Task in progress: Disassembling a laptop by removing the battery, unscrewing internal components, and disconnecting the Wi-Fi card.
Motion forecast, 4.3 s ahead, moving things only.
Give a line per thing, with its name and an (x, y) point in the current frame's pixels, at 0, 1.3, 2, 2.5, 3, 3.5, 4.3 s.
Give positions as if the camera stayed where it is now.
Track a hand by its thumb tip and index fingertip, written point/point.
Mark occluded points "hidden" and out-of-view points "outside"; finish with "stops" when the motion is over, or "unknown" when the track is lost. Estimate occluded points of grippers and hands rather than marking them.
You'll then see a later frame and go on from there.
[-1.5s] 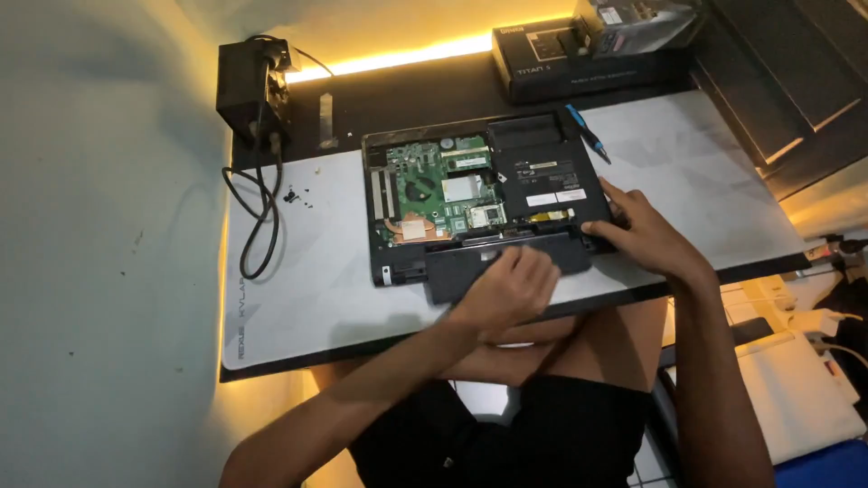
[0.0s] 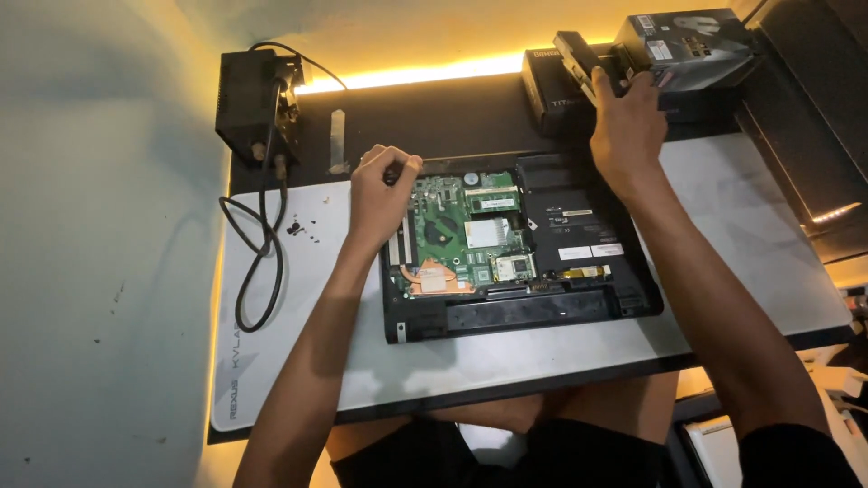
long black laptop battery: (587, 69) (658, 27) (671, 42) (698, 31) hidden hidden hidden
blue and black screwdriver: (626, 174) (626, 174) (626, 174) (623, 157) (643, 135) (610, 168) (578, 182)
left hand: (416, 163)/(414, 177) (418, 170)/(415, 182) (414, 171)/(413, 182) (420, 162)/(417, 176) (421, 170)/(416, 181) (426, 177)/(421, 187) (454, 215)/(448, 212)
right hand: (613, 120)/(599, 72) (659, 63)/(691, 11) (703, 58)/(695, 24) (618, 176)/(620, 159) (657, 151)/(642, 140) (592, 178)/(601, 169) (569, 205)/(568, 189)

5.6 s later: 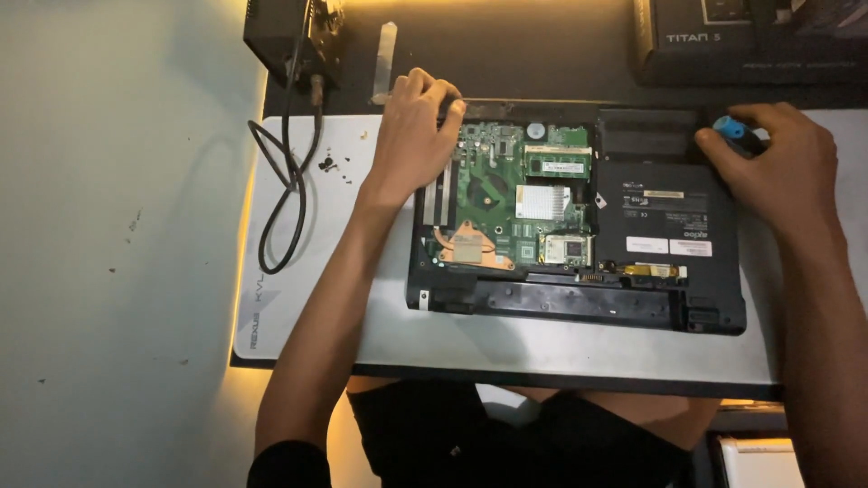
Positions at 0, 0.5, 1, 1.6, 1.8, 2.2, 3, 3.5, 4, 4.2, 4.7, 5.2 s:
blue and black screwdriver: (742, 137) (746, 137) (772, 106) (611, 95) (651, 88) (653, 131) (662, 116) (651, 123) (637, 130) (635, 135) (709, 97) (615, 178)
left hand: (458, 104)/(455, 104) (566, 100)/(542, 88) (565, 173)/(572, 153) (523, 133)/(545, 130) (536, 144)/(549, 138) (527, 174)/(551, 148) (510, 161)/(541, 142) (501, 174)/(529, 172) (515, 168)/(523, 168) (509, 169)/(511, 171) (544, 164)/(543, 155) (547, 163)/(536, 162)
right hand: (709, 140)/(744, 114) (713, 139)/(745, 114) (774, 89)/(755, 83) (634, 68)/(620, 70) (686, 57)/(669, 55) (619, 131)/(626, 110) (646, 100)/(642, 106) (629, 112)/(627, 123) (613, 122)/(625, 131) (604, 128)/(627, 133) (669, 93)/(669, 100) (595, 191)/(601, 169)

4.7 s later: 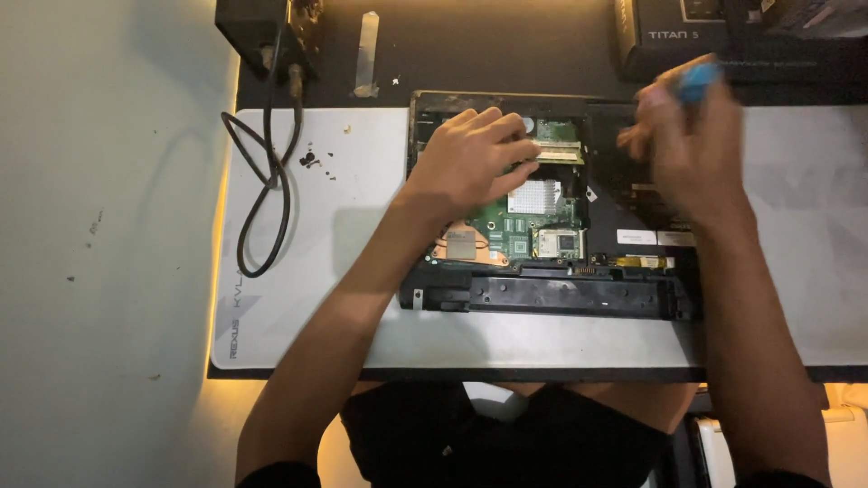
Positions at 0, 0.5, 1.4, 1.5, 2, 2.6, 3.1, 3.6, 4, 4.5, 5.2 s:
blue and black screwdriver: (681, 98) (595, 176) (587, 174) (589, 180) (751, 72) (740, 65) (794, 94) (642, 89) (594, 134) (594, 143) (598, 155)
green RAM module: (553, 155) (552, 150) (553, 157) (557, 158) (685, 52) (709, 32) stops
left hand: (532, 162)/(531, 152) (537, 160)/(525, 160) (538, 157)/(519, 169) (544, 160)/(529, 174) (527, 160)/(541, 135) (525, 156)/(527, 150) (511, 149)/(516, 133) (516, 186)/(528, 181) (536, 191)/(531, 181) (540, 189)/(546, 186) (565, 182)/(577, 159)
right hand: (651, 93)/(651, 99) (579, 188)/(585, 167) (579, 185)/(582, 161) (588, 183)/(586, 167) (710, 68)/(709, 65) (702, 66)/(721, 47) (735, 88)/(736, 64) (630, 113)/(629, 94) (587, 160)/(602, 106) (584, 164)/(613, 115) (590, 176)/(594, 111)

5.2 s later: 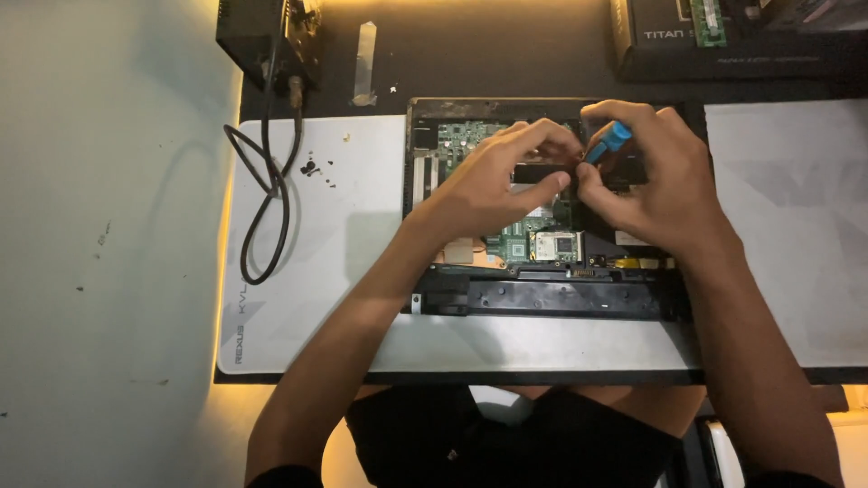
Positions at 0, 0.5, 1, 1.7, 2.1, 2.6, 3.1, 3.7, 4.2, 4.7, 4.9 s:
blue and black screwdriver: (595, 155) (596, 157) (580, 161) (596, 150) (595, 150) hidden hidden (585, 138) (597, 141) (601, 146) (590, 151)
left hand: (563, 183)/(574, 160) (564, 193)/(581, 178) (561, 188)/(556, 186) (555, 192)/(556, 189) (525, 176)/(543, 169) (533, 180)/(539, 179) (551, 183)/(566, 168) (562, 189)/(570, 160) (583, 185)/(575, 164) (573, 193)/(584, 181) (584, 194)/(571, 170)
right hand: (589, 176)/(590, 111) (569, 150)/(598, 137) (570, 158)/(577, 139) (577, 150)/(638, 143) (575, 147)/(637, 150) (575, 155)/(597, 149) (577, 157)/(574, 123) (558, 144)/(601, 92) (591, 140)/(590, 132) (590, 133)/(594, 129) (582, 143)/(583, 136)

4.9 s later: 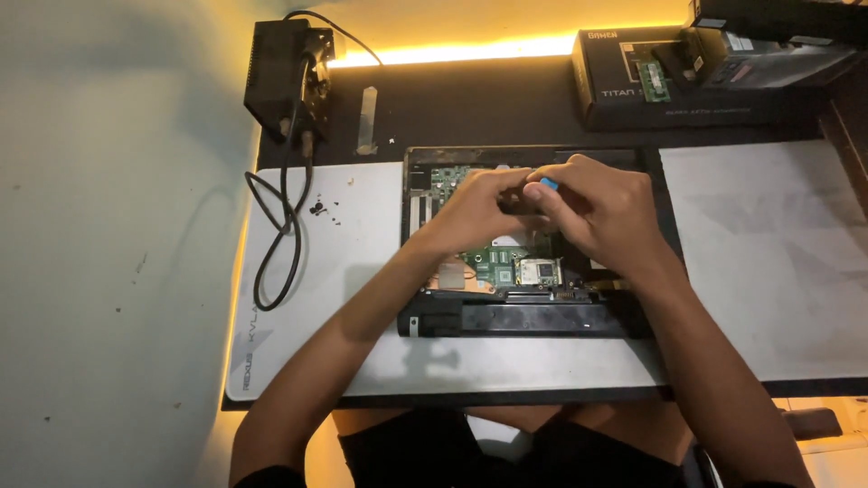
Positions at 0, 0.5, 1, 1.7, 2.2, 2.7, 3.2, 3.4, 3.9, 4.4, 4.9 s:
blue and black screwdriver: (542, 192) (546, 183) (548, 178) (547, 186) (542, 187) (546, 184) (558, 182) (535, 196) (522, 199) (522, 199) (504, 217)
left hand: (546, 229)/(534, 210) (540, 227)/(545, 218) (539, 221)/(537, 204) (537, 219)/(540, 207) (535, 233)/(526, 204) (531, 215)/(536, 205) (530, 210)/(533, 193) (518, 229)/(523, 220) (504, 232)/(513, 222) (506, 232)/(515, 222) (478, 213)/(503, 220)
right hand: (534, 186)/(537, 181) (532, 176)/(536, 170) (538, 167)/(543, 169) (538, 171)/(539, 166) (526, 182)/(530, 173) (534, 176)/(539, 167) (549, 172)/(554, 170) (533, 187)/(536, 188) (522, 186)/(521, 182) (522, 189)/(521, 184) (486, 206)/(526, 210)

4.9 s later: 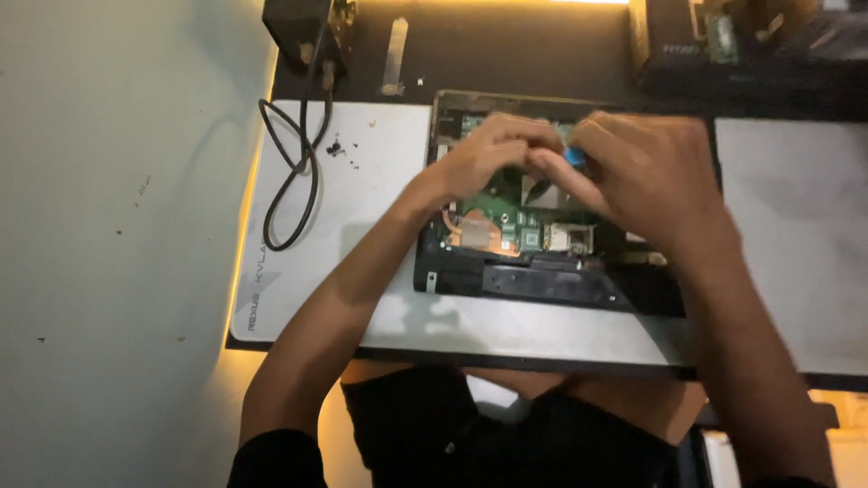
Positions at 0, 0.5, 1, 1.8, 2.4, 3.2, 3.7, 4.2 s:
blue and black screwdriver: (563, 165) (538, 168) (547, 163) (555, 165) (550, 161) stops
left hand: (534, 158)/(558, 170) (547, 127)/(559, 142) (530, 131)/(561, 132) (547, 127)/(561, 139) (557, 121)/(556, 141) (554, 126)/(554, 139) (566, 114)/(562, 141) (559, 124)/(566, 139)
right hand: (545, 150)/(590, 160) (540, 161)/(559, 137) (548, 164)/(554, 145) (570, 165)/(561, 144) (543, 158)/(546, 133) (542, 157)/(548, 138) (553, 160)/(552, 143) (563, 162)/(549, 143)

